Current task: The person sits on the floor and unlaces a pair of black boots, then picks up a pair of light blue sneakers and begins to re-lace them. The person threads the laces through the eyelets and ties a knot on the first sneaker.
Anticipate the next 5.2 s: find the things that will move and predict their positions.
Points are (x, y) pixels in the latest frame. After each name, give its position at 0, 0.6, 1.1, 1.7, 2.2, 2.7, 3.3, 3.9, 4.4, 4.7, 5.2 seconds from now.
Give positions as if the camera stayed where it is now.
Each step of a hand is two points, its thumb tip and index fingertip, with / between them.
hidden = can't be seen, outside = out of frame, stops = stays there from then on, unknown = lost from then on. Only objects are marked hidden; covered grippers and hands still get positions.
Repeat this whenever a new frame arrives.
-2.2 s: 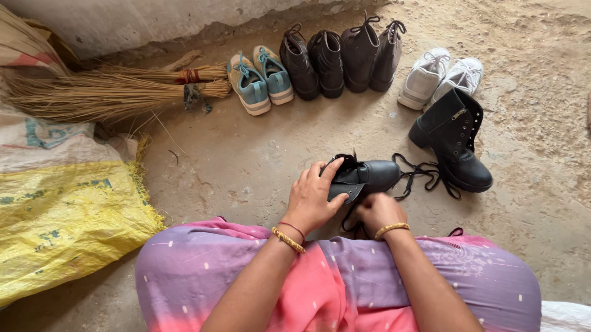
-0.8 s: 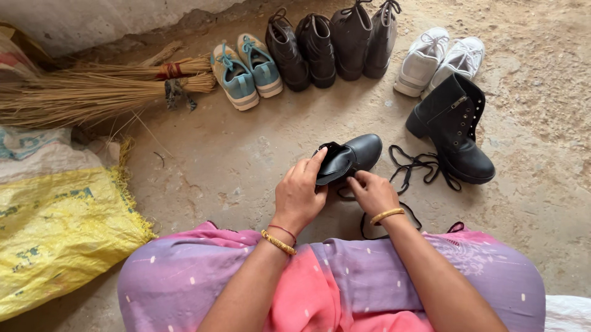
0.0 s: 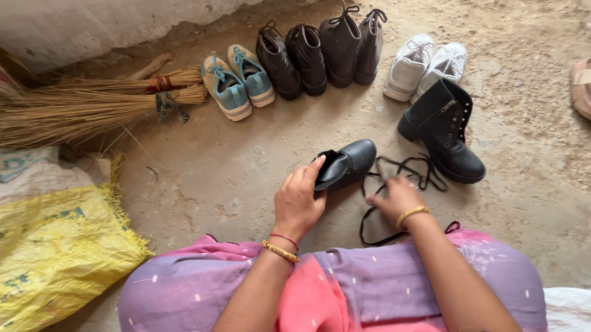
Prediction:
black ankle boot with gold buckle: (342, 167) (345, 166) (336, 159) (307, 156) (402, 80) (379, 146) (384, 170) (378, 170) (274, 148) (219, 158) (228, 151)
black ankle boot with zipper: (442, 130) (442, 130) (411, 122) (376, 162) (376, 162) (376, 162) (370, 139) (361, 139) (254, 109) (182, 139) (189, 144)
black shoelaces: (399, 180) (414, 162) (412, 158) (439, 171) (461, 189) (453, 178) (412, 182) (400, 184) (410, 169) (386, 165) (394, 163)
left hand: (322, 190)/(323, 156) (318, 184)/(319, 169) (305, 174)/(304, 167) (290, 159)/(289, 154) (415, 101)/(408, 93) (406, 154)/(412, 144) (388, 165)/(385, 159) (367, 159)/(359, 149) (242, 137)/(238, 126) (173, 152)/(167, 143) (165, 144)/(156, 135)
right hand: (369, 199)/(387, 178) (431, 133)/(434, 129) (430, 115)/(437, 111) (478, 170)/(463, 160) (517, 188)/(518, 183) (502, 169)/(502, 167) (412, 191)/(425, 185) (413, 170)/(411, 177) (428, 164)/(420, 167) (384, 171)/(388, 169) (381, 164)/(383, 170)

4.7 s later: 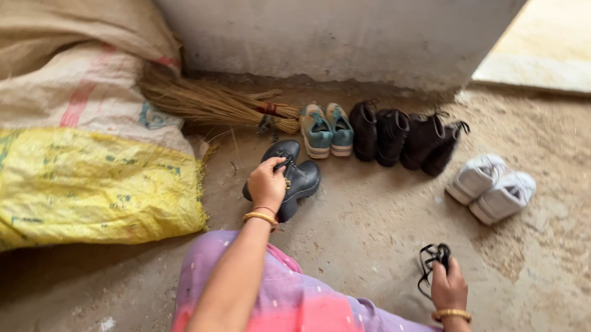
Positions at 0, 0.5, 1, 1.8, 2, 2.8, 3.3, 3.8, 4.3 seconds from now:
black ankle boot with gold buckle: (295, 187) (300, 184) (296, 200) stops
black ankle boot with zipper: (275, 161) (268, 165) (264, 171) stops
black shoelaces: (433, 262) (436, 261) (357, 158) (299, 186) stops
light blue sneaker: (315, 132) (315, 132) (315, 132) (315, 132) (315, 132) (325, 136) (333, 141) (403, 210) (408, 242)
light blue sneaker: (339, 129) (339, 129) (339, 129) (339, 129) (339, 129) (347, 127) (357, 140) (439, 214) (447, 255)
left hand: (282, 168)/(281, 160) (276, 160)/(274, 151) (278, 151)/(270, 142) (341, 219)/(336, 207) (346, 213)/(339, 200) (346, 200)/(333, 162) (345, 199)/(334, 194) (356, 218)/(344, 209) (371, 249)/(363, 231)
right hand: (438, 262)/(441, 262) (438, 252)/(437, 259) (348, 148)/(349, 151) (353, 200)/(361, 187) (350, 195)/(355, 176) (337, 155)/(343, 137) (345, 143)/(348, 134) (440, 224)/(443, 212) (445, 293)/(453, 266)

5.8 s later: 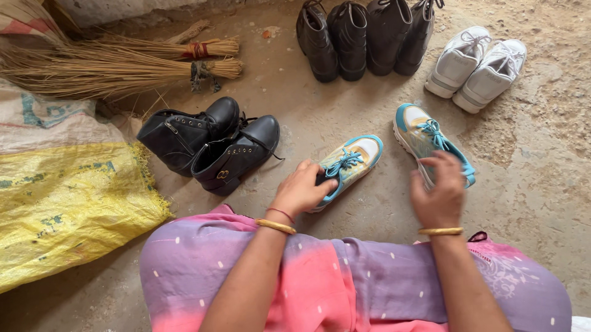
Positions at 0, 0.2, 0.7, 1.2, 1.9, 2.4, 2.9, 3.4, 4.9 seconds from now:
light blue sneaker: (345, 168) (348, 164) (359, 167) (359, 159) (347, 167) (347, 166) (348, 166) (350, 164) (349, 182)
left hand: (334, 187)/(322, 176) (342, 191)/(322, 178) (338, 188)/(335, 176) (340, 180)/(337, 171) (326, 176)/(322, 171) (328, 175)/(328, 167) (330, 176)/(332, 167) (335, 169)/(343, 155) (339, 166)/(328, 177)
right hand: (415, 173)/(423, 163) (361, 196)/(373, 171) (393, 171)/(397, 162) (375, 176)/(377, 158) (368, 181)/(367, 173) (361, 183)/(363, 173) (368, 176)/(368, 171) (354, 181)/(361, 160) (364, 170)/(363, 163)

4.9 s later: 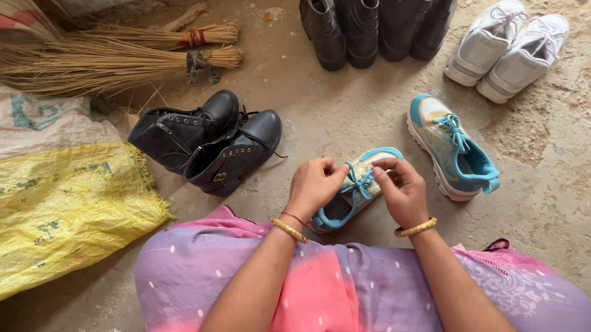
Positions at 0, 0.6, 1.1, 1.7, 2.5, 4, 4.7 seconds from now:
left hand: (347, 168)/(336, 179) (353, 188)/(348, 181) (352, 188)/(351, 182) (354, 185)/(353, 182) (353, 187)/(347, 181) (349, 184)/(346, 180) (352, 190)/(348, 179)
right hand: (375, 171)/(374, 164) (363, 189)/(362, 167) (366, 188)/(364, 167) (363, 186)/(359, 165) (365, 186)/(362, 173) (379, 175)/(380, 159) (403, 166)/(394, 175)

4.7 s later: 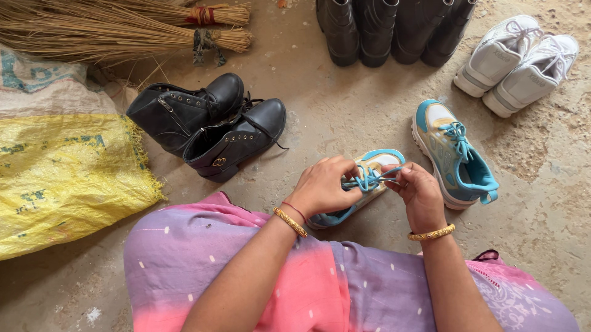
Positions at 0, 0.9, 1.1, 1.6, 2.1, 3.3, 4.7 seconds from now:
left hand: (357, 189)/(353, 178) (355, 187)/(348, 182) (352, 176)/(346, 174) (346, 166)/(341, 166) (354, 168)/(347, 168) (349, 171)/(352, 162) (359, 190)/(352, 185)
right hand: (409, 171)/(400, 179) (371, 190)/(369, 176) (373, 189)/(370, 178) (373, 186)/(372, 176) (375, 182)/(371, 173) (360, 189)/(362, 180) (366, 186)/(376, 157)

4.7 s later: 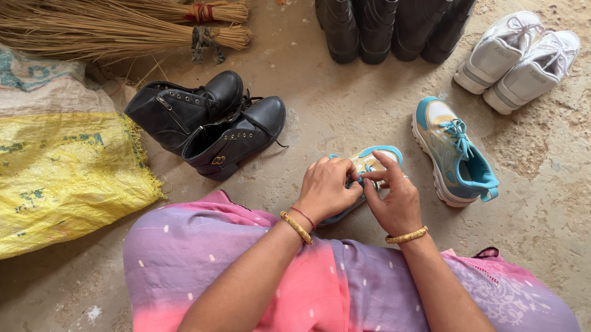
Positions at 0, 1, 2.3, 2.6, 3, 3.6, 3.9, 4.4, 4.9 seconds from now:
left hand: (358, 186)/(351, 181) (359, 188)/(355, 184) (354, 186)/(352, 182) (355, 185)/(352, 181) (354, 186)/(352, 181) (356, 181)/(357, 176) (351, 176)/(351, 173) (349, 175)/(346, 173) (348, 170)/(343, 168)
right hand: (365, 182)/(375, 152) (367, 187)/(369, 181) (374, 184)/(375, 176) (373, 192)/(375, 168) (385, 174)/(373, 171) (414, 157)/(411, 145) (378, 185)/(384, 181) (506, 190)/(493, 176) (381, 193)/(385, 175)

